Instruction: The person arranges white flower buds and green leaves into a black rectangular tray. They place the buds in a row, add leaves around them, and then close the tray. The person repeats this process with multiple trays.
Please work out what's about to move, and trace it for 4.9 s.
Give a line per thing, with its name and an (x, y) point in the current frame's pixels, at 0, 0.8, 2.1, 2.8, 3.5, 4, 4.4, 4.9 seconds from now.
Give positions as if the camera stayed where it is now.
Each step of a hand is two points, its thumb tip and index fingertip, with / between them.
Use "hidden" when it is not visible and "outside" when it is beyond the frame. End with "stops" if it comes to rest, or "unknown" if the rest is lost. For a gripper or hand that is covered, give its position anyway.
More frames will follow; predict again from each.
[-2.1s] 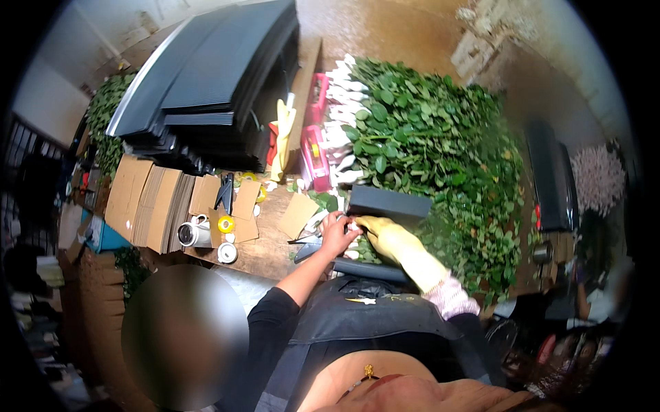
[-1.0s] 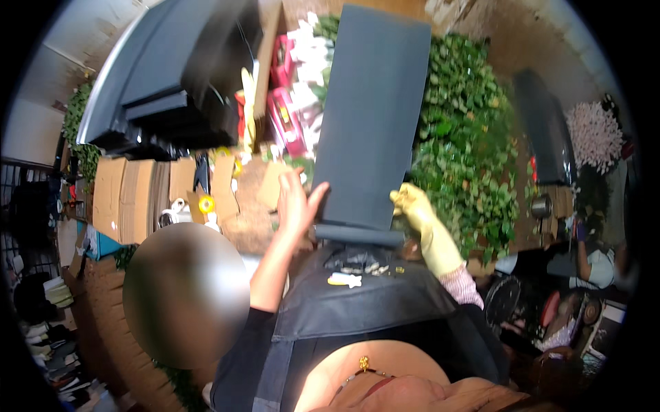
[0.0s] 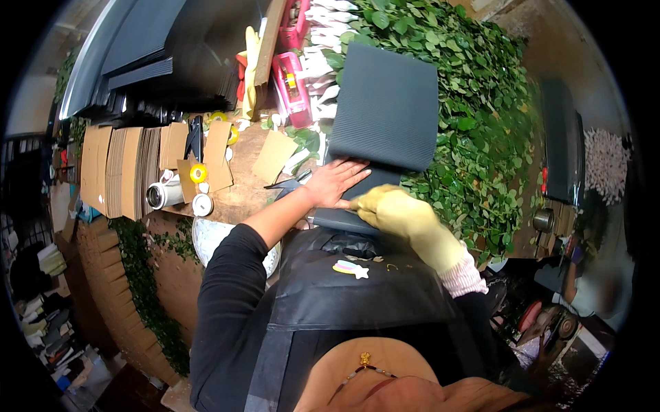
black corrugated wrapping sheet: (376, 144) (378, 145) (372, 159) (375, 159) (377, 157) (378, 168) stops
small brown cardboard piece: (274, 157) (272, 165) (349, 182) (346, 184) (345, 191) (341, 190) (349, 187) (353, 185)
leafy rose with white bud: hidden hidden hidden hidden (438, 37) (436, 74) (451, 84) (493, 101)
left hand: (356, 206)/(367, 171) (370, 184)/(382, 166) (328, 187)/(338, 172) (334, 185)/(339, 180) (335, 193)/(341, 184) (326, 189)/(339, 179) (338, 190)/(346, 177) (339, 193)/(346, 176)
right hand: (363, 208)/(357, 198) (279, 153)/(272, 145) (350, 188)/(361, 203) (427, 129)/(426, 108) (441, 52)/(436, 40) (493, 97)/(488, 73) (482, 119)/(477, 94) (514, 129)/(513, 100)

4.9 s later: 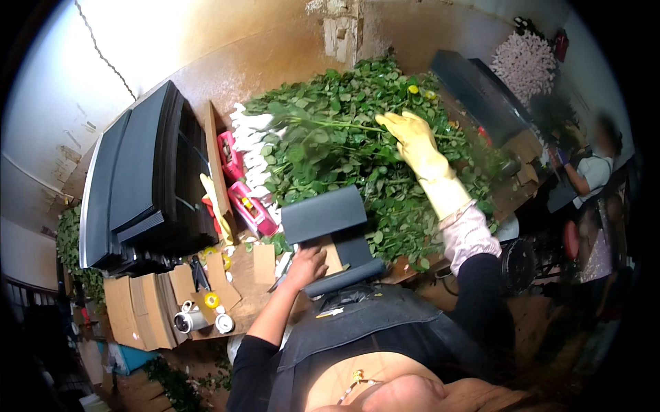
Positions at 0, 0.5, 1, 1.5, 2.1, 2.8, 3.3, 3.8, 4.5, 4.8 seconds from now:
leafy rose with white bud: (366, 127) (415, 244) (395, 251) (395, 251) (395, 251) hidden hidden hidden hidden hidden
leafy rose with white bud: hidden hidden hidden (350, 138) (384, 187) (400, 222) (391, 237) (391, 237) (391, 237) hidden
leafy rose with white bud: hidden hidden hidden hidden hidden hidden hidden hidden (371, 147) (394, 220)
left hand: (324, 269)/(322, 253) (330, 275)/(320, 250) (322, 279)/(321, 270) (326, 276)/(324, 266) (322, 275)/(317, 268) (328, 278)/(319, 264) (325, 276)/(323, 258) (324, 278)/(321, 260) (325, 267)/(321, 261) (327, 267)/(316, 249)
right hand: (400, 129)/(379, 113) (432, 247)/(416, 238) (408, 224)/(397, 214) (395, 154)/(383, 141) (420, 172)/(404, 161) (423, 214)/(406, 212) (417, 247)/(405, 217) (403, 250)/(394, 233) (406, 154)/(385, 144) (416, 212)/(407, 210)

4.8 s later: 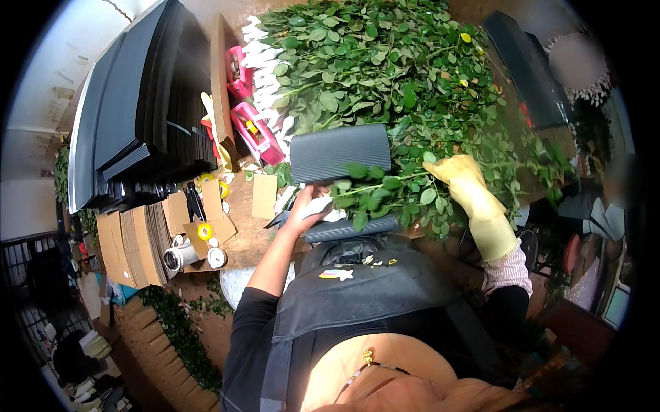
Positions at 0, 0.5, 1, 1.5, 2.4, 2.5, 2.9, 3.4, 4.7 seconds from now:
leafy rose with white bud: (418, 174) (408, 192) (408, 192) hidden hidden hidden hidden hidden hidden
leafy rose with white bud: hidden hidden (373, 55) (413, 166) (396, 192) (396, 192) (396, 192) hidden hidden
leafy rose with white bud: hidden hidden hidden hidden (358, 38) (386, 38) (404, 83) (404, 170) (397, 171)
left hand: (333, 208)/(324, 186) (332, 209)/(329, 190) (329, 199)/(329, 188) (327, 199)/(322, 188) (329, 202)/(319, 191) (327, 200)/(318, 189) (325, 194)/(316, 178) (332, 195)/(324, 190) (320, 182)/(316, 190)
right hand: (444, 174)/(434, 168) (420, 133)/(419, 130) (403, 58)/(380, 50) (436, 167)/(426, 162) (363, 47)/(357, 39) (374, 57)/(366, 53) (390, 78)/(386, 81) (416, 176)/(409, 162) (349, 179)/(351, 173)

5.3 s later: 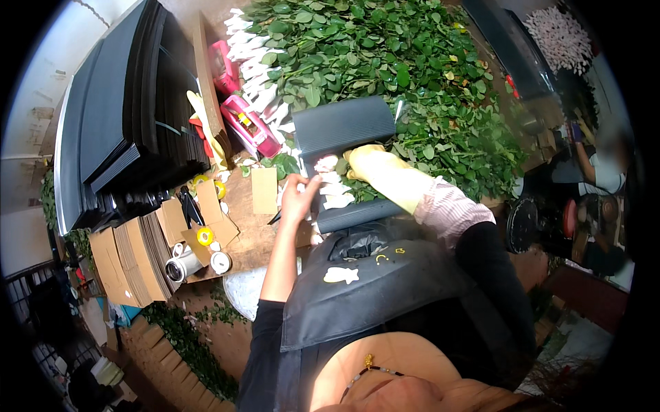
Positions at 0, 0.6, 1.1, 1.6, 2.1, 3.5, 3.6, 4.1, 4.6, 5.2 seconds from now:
dark plier stapler: (277, 215) (277, 215) (297, 200) (288, 212) stops
left hand: (312, 179)/(307, 188) (331, 187)/(320, 193) (308, 207)/(303, 211) (322, 198)/(322, 205) (291, 240)/(283, 243) (335, 188)/(325, 180) (336, 188)/(326, 180) (335, 186)/(313, 173) (334, 176)/(319, 170) (333, 178)/(319, 171)
right hand: (351, 176)/(351, 159) (353, 184)/(352, 162) (352, 183)/(348, 168) (353, 200)/(352, 196) (355, 194)/(349, 190) (350, 183)/(347, 168) (347, 179)/(345, 166) (346, 168)/(344, 165) (347, 177)/(346, 170) (349, 166)/(335, 156)

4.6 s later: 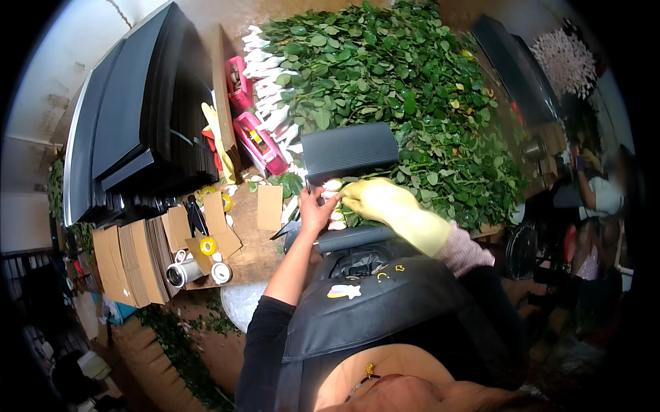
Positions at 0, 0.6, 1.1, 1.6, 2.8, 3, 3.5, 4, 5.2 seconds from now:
black corrugated wrapping sheet: (351, 167) (351, 167) (351, 167) (351, 167) (357, 184) (360, 175) (371, 168) (365, 177) (356, 186)
small brown cardboard piece: (270, 207) (270, 207) (270, 207) (270, 207) (270, 207) (270, 207) (269, 206) (350, 198) (341, 213)
left hand: (338, 198)/(324, 191) (337, 200)/(323, 192) (335, 202)/(324, 194) (335, 198)/(321, 190) (359, 219)/(365, 185) (360, 213)/(367, 185) (367, 199)/(372, 181) (351, 214)/(353, 187) (340, 224)/(344, 197)
right hand: (350, 200)/(350, 193) (353, 190)/(340, 178) (343, 194)/(339, 185) (399, 148)/(392, 141) (364, 243)/(356, 223) (352, 239)/(344, 223) (270, 206)/(263, 203) (357, 198)/(354, 196) (343, 102)/(339, 95)

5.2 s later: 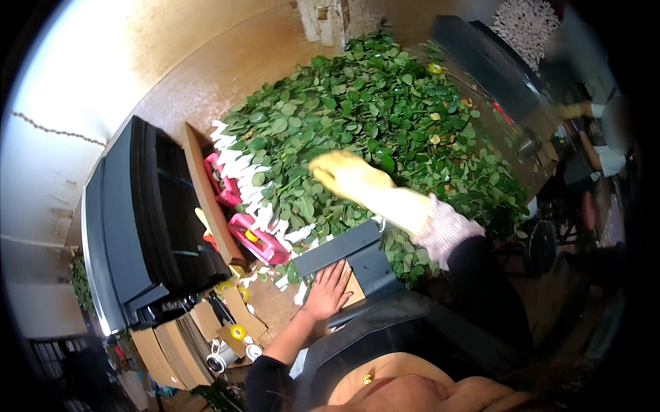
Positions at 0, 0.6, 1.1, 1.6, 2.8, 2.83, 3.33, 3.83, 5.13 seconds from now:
leafy rose with white bud: hidden (339, 162) (438, 256) (424, 268) stops
leafy rose with white bud: hidden hidden hidden hidden (371, 181) (376, 191) (362, 187) (374, 203) (376, 200)
left hand: (350, 294)/(348, 269) (349, 293)/(349, 278) (352, 303)/(334, 269) (348, 305)/(348, 292) (351, 306)/(350, 294) (351, 306)/(349, 294) (346, 306)/(346, 293) (349, 304)/(349, 291) (350, 301)/(345, 281)
right hand: (321, 187)/(317, 178) (343, 182)/(338, 179) (418, 264)/(416, 264) (372, 172)/(367, 162) (401, 199)/(386, 189) (411, 206)/(394, 200) (367, 182)/(360, 174) (392, 211)/(383, 194) (449, 249)/(437, 236)

